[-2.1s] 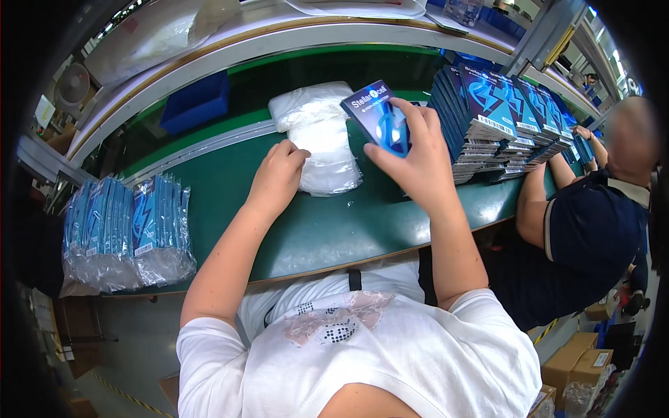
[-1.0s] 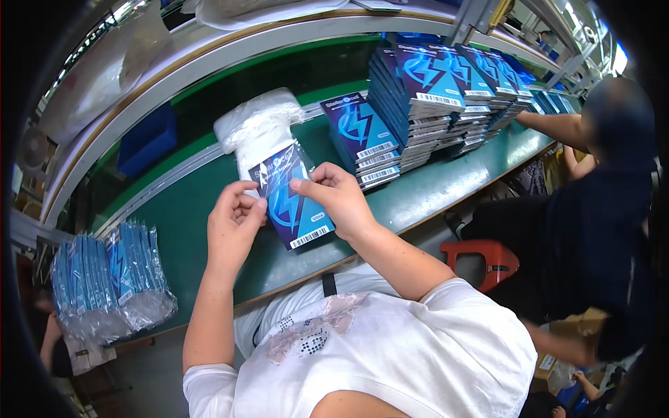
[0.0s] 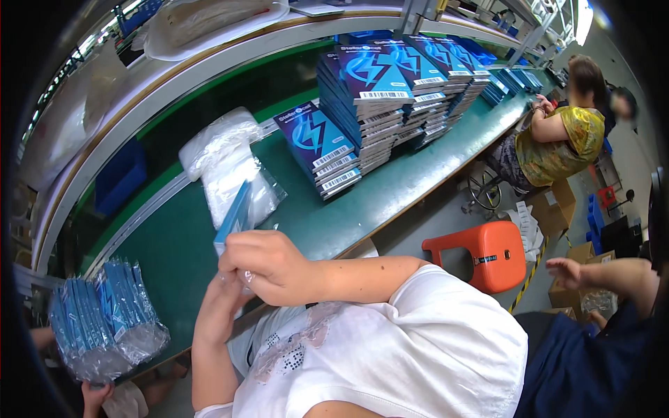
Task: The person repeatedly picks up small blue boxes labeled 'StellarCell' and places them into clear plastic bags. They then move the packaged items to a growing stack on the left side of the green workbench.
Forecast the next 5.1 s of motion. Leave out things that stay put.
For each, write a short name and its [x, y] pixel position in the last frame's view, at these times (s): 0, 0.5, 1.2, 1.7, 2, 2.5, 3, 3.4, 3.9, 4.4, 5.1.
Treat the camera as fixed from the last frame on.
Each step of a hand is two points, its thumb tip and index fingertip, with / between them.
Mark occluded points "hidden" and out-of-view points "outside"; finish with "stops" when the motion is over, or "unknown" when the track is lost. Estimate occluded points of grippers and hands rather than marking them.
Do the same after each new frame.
blue StellarCell box: [233, 217] [252, 288] [98, 288] [121, 292] [121, 292] [121, 292] [121, 292] [121, 292] [121, 292] [121, 292] hidden
blue StellarCell box: [313, 135] [313, 135] [313, 135] [313, 135] [291, 128] [269, 225] [262, 239] [265, 237] [225, 241] [288, 226] [122, 294]
clear plastic bag: [234, 225] [249, 282] [103, 296] [125, 300] [125, 300] [125, 300] [125, 300] [125, 300] [125, 300] [125, 300] hidden
clear plastic bag: [243, 190] [243, 190] [243, 190] [243, 190] [244, 189] [243, 182] [239, 188] [241, 191] [213, 224] [288, 232] [128, 303]
left hand: [233, 275]/[245, 254] [194, 294]/[213, 286] [114, 311]/[85, 282] [162, 263]/[150, 241] [235, 230]/[239, 217] [223, 220]/[225, 215] [218, 224]/[218, 218] [220, 235]/[221, 219] [195, 236]/[201, 224] [185, 260]/[212, 245] [112, 300]/[94, 291]
right hand: [246, 271]/[233, 271] [233, 346]/[207, 359] [254, 272]/[227, 251] [301, 130]/[315, 104] [283, 160]/[296, 124] [264, 205]/[252, 214] [263, 224]/[247, 210] [259, 222]/[256, 206] [240, 262]/[237, 221] [222, 262]/[212, 252] [231, 293]/[216, 282]

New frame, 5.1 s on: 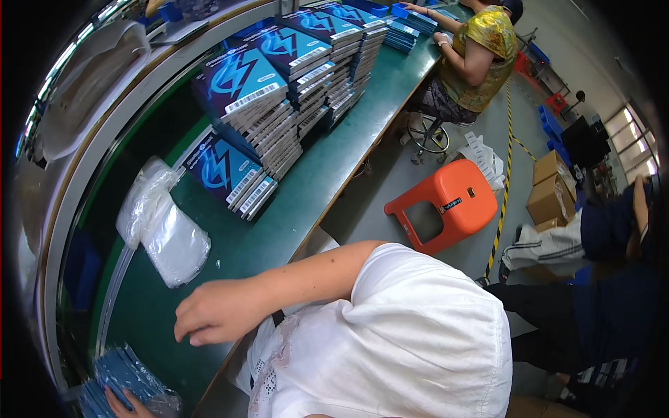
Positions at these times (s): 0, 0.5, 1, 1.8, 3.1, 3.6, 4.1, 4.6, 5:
blue StellarCell box: [221, 165] [210, 154] [182, 217] [217, 282] [153, 239] [107, 367] [109, 383] hidden hidden
blue StellarCell box: hidden hidden [225, 170] [225, 170] [225, 170] [225, 170] [224, 163] [199, 243] [192, 277]
clear plastic bag: [176, 246] [176, 246] [171, 249] [173, 245] [160, 255] [112, 373] [118, 394] hidden hidden
clear plastic bag: hidden hidden hidden hidden hidden [180, 239] [180, 239] [165, 245] [166, 234]
left hand: [122, 385]/[106, 384] [184, 287]/[176, 270] [171, 272]/[169, 259] [168, 283]/[168, 277] [183, 318]/[203, 297] [133, 398]/[103, 386] [133, 330]/[110, 312] [167, 267]/[166, 260] [155, 267]/[156, 258]
right hand: [199, 346]/[184, 341] [207, 189]/[213, 149] [178, 239]/[180, 190] [207, 269]/[191, 261] [199, 289]/[165, 262] [205, 333]/[179, 324] [223, 191]/[222, 150] [174, 220]/[182, 232] [183, 261]/[175, 264]

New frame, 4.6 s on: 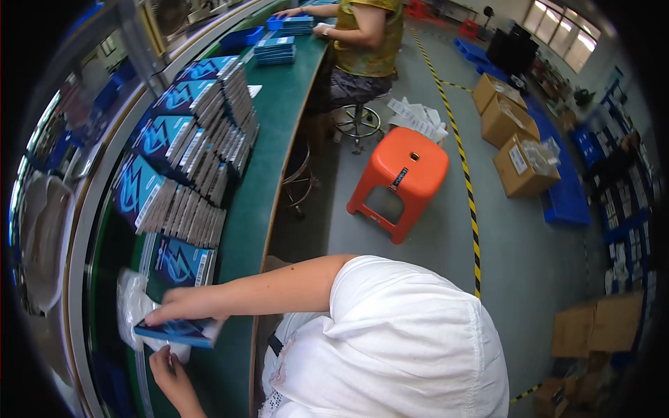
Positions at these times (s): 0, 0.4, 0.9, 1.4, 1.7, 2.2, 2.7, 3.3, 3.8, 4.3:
blue StellarCell box: [178, 329] [190, 357] [203, 346] [203, 368] [157, 362] [178, 383] outside outside stops
blue StellarCell box: [183, 263] [183, 263] [183, 263] [183, 263] [183, 263] [183, 263] [183, 263] [178, 262] [182, 286] [212, 340]
clear plastic bag: [162, 340] [160, 330] [163, 334] [165, 365] [150, 359] [184, 392] outside outside stops
clear plastic bag: hidden hidden hidden hidden hidden [152, 367] [152, 367] [165, 334] [164, 334] [160, 342]
left hand: [172, 357]/[169, 351] [164, 360]/[161, 353] [183, 367]/[177, 360] [177, 372]/[173, 360] [182, 378]/[183, 358] [189, 404]/[174, 387] outside [197, 348]/[193, 339] [187, 347]/[190, 346] [185, 363]/[176, 347]
right hand: [151, 321]/[165, 325] [178, 347]/[175, 352] [189, 340]/[180, 322] [199, 368]/[199, 362] [195, 363]/[142, 339] outside [184, 332]/[172, 328] [187, 273]/[168, 252] [163, 274]/[162, 280] [190, 336]/[185, 334]

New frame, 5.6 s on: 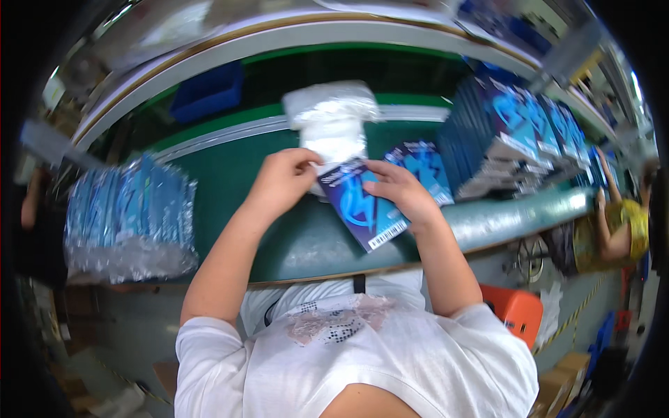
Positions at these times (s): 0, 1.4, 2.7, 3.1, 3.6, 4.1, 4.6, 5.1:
blue StellarCell box: [363, 204] [275, 165] hidden hidden hidden hidden hidden hidden
blue StellarCell box: [410, 167] [410, 167] [415, 170] [417, 208] [355, 233] [362, 233] [369, 219] [366, 241]
clear plastic bag: [334, 148] [273, 172] hidden hidden hidden hidden hidden hidden
left hand: [312, 170]/[317, 162] [268, 207]/[259, 159] [318, 195]/[333, 183] [328, 190]/[330, 186] [328, 194]/[334, 182] [321, 180]/[320, 178] [313, 195]/[314, 184] [319, 209]/[320, 203]
right hand: [369, 186]/[365, 167] [316, 268]/[300, 230] [405, 184]/[434, 152] [429, 177]/[386, 188] [365, 214]/[342, 196] [368, 213]/[353, 193] [375, 201]/[379, 180] [374, 223]/[369, 202]

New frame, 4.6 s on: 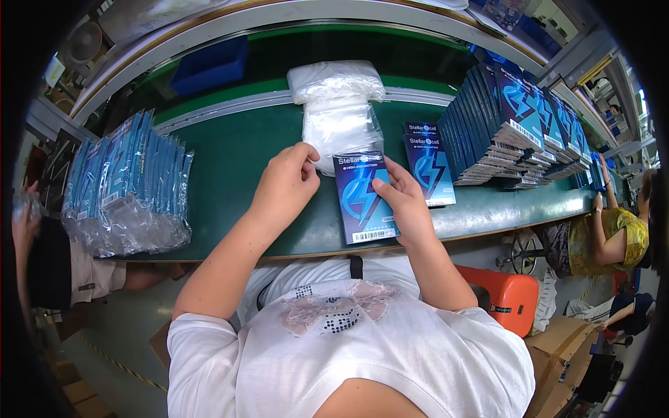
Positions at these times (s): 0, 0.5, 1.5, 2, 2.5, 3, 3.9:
blue StellarCell box: [367, 199] [362, 220] [319, 154] [244, 152] [122, 156] stops
blue StellarCell box: [430, 170] [430, 170] [430, 170] [430, 170] [430, 170] [430, 170] [410, 164]
clear plastic bag: [342, 136] [338, 148] [323, 157] [244, 161] [123, 167] stops
left hand: [311, 171]/[312, 160] [317, 185]/[318, 179] [335, 224]/[357, 214] [226, 193]/[216, 140] [125, 163]/[105, 142] [111, 199]/[90, 218] [314, 176]/[329, 164]
right hand: [374, 179]/[378, 159] [372, 201]/[368, 181] [350, 207]/[349, 154] [314, 274]/[293, 215] [311, 224]/[301, 213] [375, 161]/[365, 157] [397, 183]/[420, 145]

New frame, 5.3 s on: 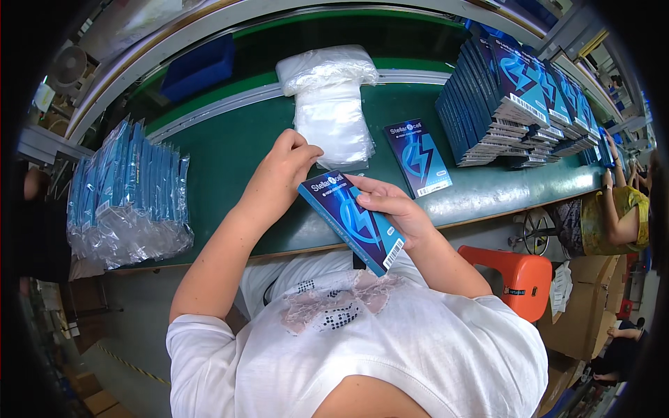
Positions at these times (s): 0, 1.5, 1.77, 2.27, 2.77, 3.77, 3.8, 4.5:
blue StellarCell box: [353, 220] [357, 170] [308, 183] [258, 155] [250, 158] [80, 180] [85, 178] [95, 196]
clear plastic bag: [334, 134] [367, 174] [329, 195] [275, 167] [263, 169] [80, 190] [85, 188] [95, 207]
left hand: [314, 162]/[318, 156] [314, 201]/[334, 190] [293, 169]/[347, 182] [235, 151]/[276, 135] [228, 165]/[267, 138] [89, 189]/[72, 178] [91, 191]/[77, 181] [267, 209]/[266, 193]
right hand: [363, 198]/[338, 183] [404, 178]/[385, 169] [336, 203]/[316, 203] [353, 218]/[329, 212] [306, 218]/[280, 186] [335, 213]/[320, 187] [334, 212]/[319, 187] [402, 176]/[421, 144]

